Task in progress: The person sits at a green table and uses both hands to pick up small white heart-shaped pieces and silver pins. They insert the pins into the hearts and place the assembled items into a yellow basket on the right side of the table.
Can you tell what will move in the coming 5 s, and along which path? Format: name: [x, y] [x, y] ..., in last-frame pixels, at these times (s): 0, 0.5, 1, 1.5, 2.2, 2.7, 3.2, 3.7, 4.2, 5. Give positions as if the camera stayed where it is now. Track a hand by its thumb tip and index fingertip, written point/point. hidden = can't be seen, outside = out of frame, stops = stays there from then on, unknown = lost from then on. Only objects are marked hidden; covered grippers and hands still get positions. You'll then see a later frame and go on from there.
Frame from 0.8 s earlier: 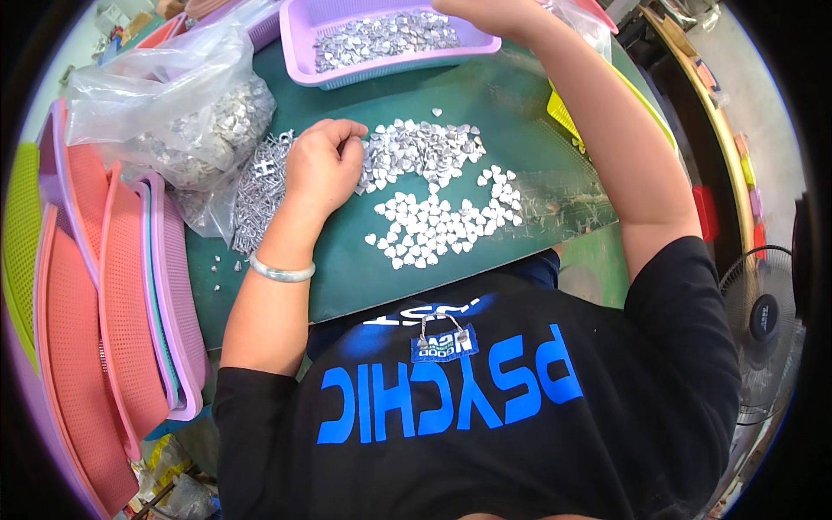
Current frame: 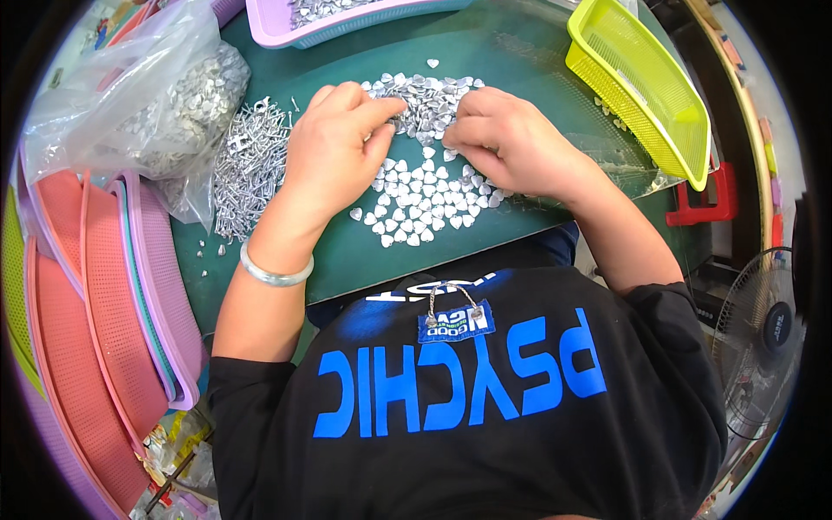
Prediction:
left hand: [385, 128]/[398, 114] [378, 119]/[379, 115] [260, 129]/[260, 130] [348, 132]/[370, 123] [373, 154]/[402, 143] [382, 157]/[405, 150] unknown
right hand: [463, 148]/[454, 143] [455, 139]/[442, 131] [457, 149]/[441, 147] [448, 142]/[433, 135] [482, 142]/[467, 137] [472, 144]/[471, 138] [491, 145]/[482, 138] [490, 150]/[472, 148] [459, 140]/[452, 135] [452, 153]/[447, 141]

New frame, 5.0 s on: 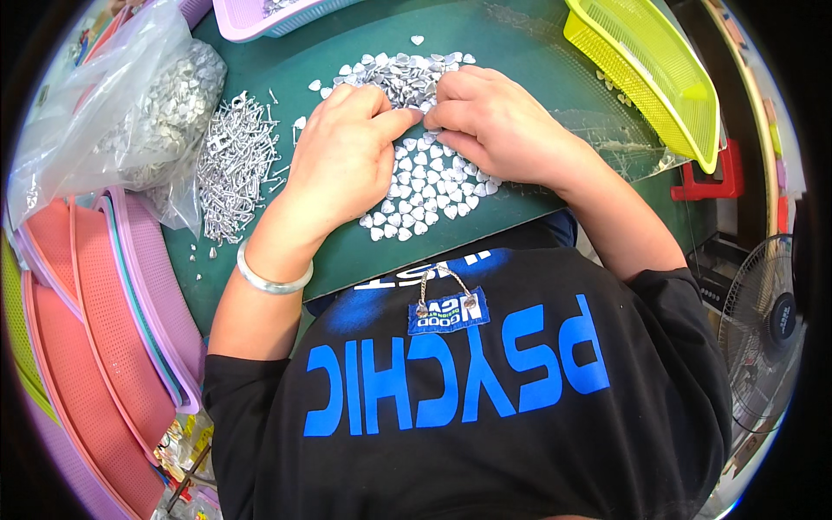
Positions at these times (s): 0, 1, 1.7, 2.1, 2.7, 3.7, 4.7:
small white heart piece: hidden [397, 126] [359, 95] [267, 11] hidden hidden hidden
small white heart piece: hidden hidden [428, 111] [440, 115] [453, 125] hidden hidden
left hand: [381, 134]/[409, 119] [392, 140]/[390, 130] [357, 96]/[348, 98] [253, 20]/[250, 15] [411, 135]/[414, 125] [414, 131]/[402, 124] [432, 115]/[427, 111]
right hand: [442, 135]/[437, 122] [423, 121]/[423, 118] [436, 109]/[437, 109] [459, 117]/[449, 111] [464, 123]/[458, 115] [446, 116]/[447, 104] [471, 112]/[463, 109]

